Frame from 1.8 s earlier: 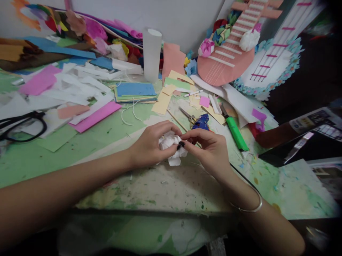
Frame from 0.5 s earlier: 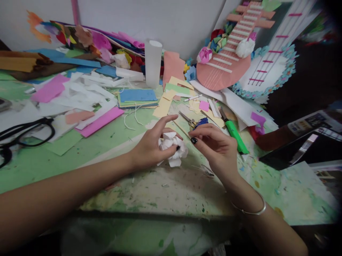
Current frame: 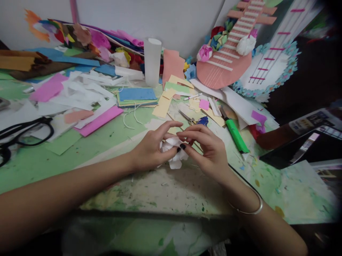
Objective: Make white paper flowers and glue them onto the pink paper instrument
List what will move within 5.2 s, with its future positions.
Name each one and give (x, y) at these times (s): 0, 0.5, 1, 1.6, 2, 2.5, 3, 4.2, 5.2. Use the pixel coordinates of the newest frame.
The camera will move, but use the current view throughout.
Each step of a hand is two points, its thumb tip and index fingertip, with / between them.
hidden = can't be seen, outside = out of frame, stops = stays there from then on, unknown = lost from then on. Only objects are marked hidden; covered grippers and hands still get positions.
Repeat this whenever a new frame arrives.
white paper flower: (174, 151) (174, 151) (174, 152) (174, 153) (175, 150) (174, 146) (177, 147) (177, 144) (171, 138)
blue hot glue gun: (203, 122) (203, 122) (203, 122) (205, 128) (205, 130) (215, 122) (207, 127) (210, 126) (212, 133)
left hand: (177, 149)/(183, 126) (173, 148)/(183, 142) (175, 146)/(187, 145) (176, 144)/(184, 146) (175, 145)/(185, 143) (176, 146)/(177, 122) (182, 148)/(180, 143) (178, 143)/(183, 130) (173, 139)/(174, 122)
right hand: (186, 144)/(177, 136) (221, 122)/(219, 117) (212, 127)/(217, 131) (207, 130)/(213, 135) (205, 140)/(211, 131) (209, 133)/(213, 132) (185, 146)/(194, 139) (188, 142)/(194, 138) (199, 147)/(211, 156)

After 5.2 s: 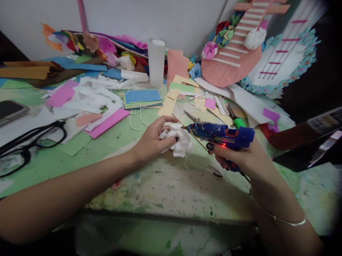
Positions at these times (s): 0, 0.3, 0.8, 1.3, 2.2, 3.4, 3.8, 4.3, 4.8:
blue hot glue gun: (222, 136) (221, 138) (227, 141) (224, 133) (212, 141) stops
left hand: (179, 140)/(179, 123) (179, 141)/(179, 126) (176, 138)/(181, 130) (172, 140)/(174, 132) (165, 136)/(173, 134) (167, 132)/(172, 131) (167, 132)/(170, 132) (170, 135)/(174, 137) (170, 133)/(173, 135)
right hand: (206, 148)/(219, 158) (206, 152)/(219, 159) (210, 157)/(220, 159) (209, 144)/(219, 149) (200, 155)/(208, 155) (200, 156)/(211, 158) (200, 158)/(211, 160) (200, 156)/(212, 159) (197, 152)/(209, 153)

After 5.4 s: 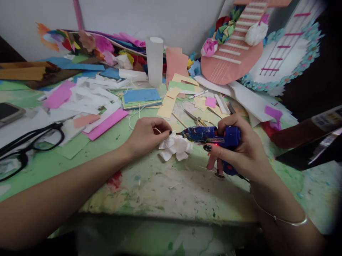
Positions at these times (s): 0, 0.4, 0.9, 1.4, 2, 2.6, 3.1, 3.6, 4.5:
blue hot glue gun: (215, 138) (214, 138) (210, 140) (209, 140) (211, 138) (241, 121) (211, 128) (215, 131) (215, 131)
left hand: (169, 133)/(171, 135) (169, 134)/(171, 135) (169, 134)/(172, 135) (169, 134)/(172, 135) (169, 134)/(172, 135) (168, 134)/(172, 135) (169, 134)/(172, 135) (168, 136)/(173, 137) (170, 140)/(174, 142)
right hand: (207, 148)/(219, 134) (206, 146)/(216, 135) (204, 148)/(211, 137) (203, 149)/(211, 138) (203, 147)/(213, 135) (233, 132)/(240, 102) (216, 135)/(211, 118) (182, 151)/(181, 142) (181, 149)/(182, 138)

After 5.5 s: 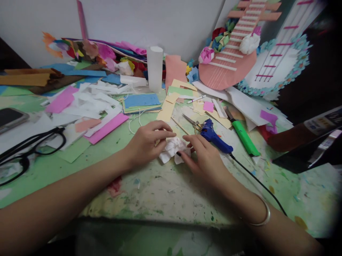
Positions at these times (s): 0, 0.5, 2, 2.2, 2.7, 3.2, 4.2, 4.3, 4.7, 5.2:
blue hot glue gun: (212, 136) (212, 136) (212, 136) (212, 136) (209, 134) (220, 127) (220, 125) (222, 126) (224, 135) (210, 145)
left hand: (164, 136)/(175, 136) (156, 143)/(164, 137) (166, 143)/(167, 145) (166, 143)/(167, 145) (166, 143)/(166, 144) (168, 148)/(168, 147) (167, 151)/(168, 150) stops
right hand: (182, 151)/(182, 141) (190, 152)/(186, 139) (179, 156)/(174, 141) (179, 155)/(176, 139) (213, 143)/(216, 135) (220, 136)/(221, 132) (221, 129)/(228, 116) (221, 131)/(230, 118) (219, 143)/(230, 127) (206, 154)/(211, 140)

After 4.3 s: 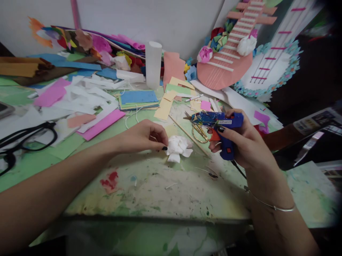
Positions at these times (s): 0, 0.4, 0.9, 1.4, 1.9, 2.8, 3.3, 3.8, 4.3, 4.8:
blue hot glue gun: (220, 124) (221, 132) (208, 143) (206, 143) (209, 141) (205, 144) (211, 141) (227, 120) (204, 131) (209, 136)
right hand: (219, 129)/(227, 116) (217, 140)/(228, 125) (204, 151)/(209, 138) (203, 151)/(207, 138) (204, 149)/(210, 135) (203, 153)/(208, 138) (209, 151)/(214, 136) (224, 133)/(226, 113) (214, 145)/(197, 125) (180, 152)/(179, 133)

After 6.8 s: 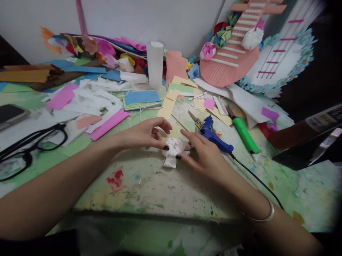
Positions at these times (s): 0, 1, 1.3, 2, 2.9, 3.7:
left hand: (168, 147)/(170, 132) (173, 153)/(182, 136) (174, 153)/(184, 137) (177, 165)/(189, 145) (175, 158)/(185, 141) (175, 154)/(178, 155)
right hand: (181, 152)/(181, 132) (176, 166)/(174, 168) (176, 164)/(176, 168) (184, 155)/(182, 157) (188, 150)/(187, 152) (185, 150)/(185, 154)

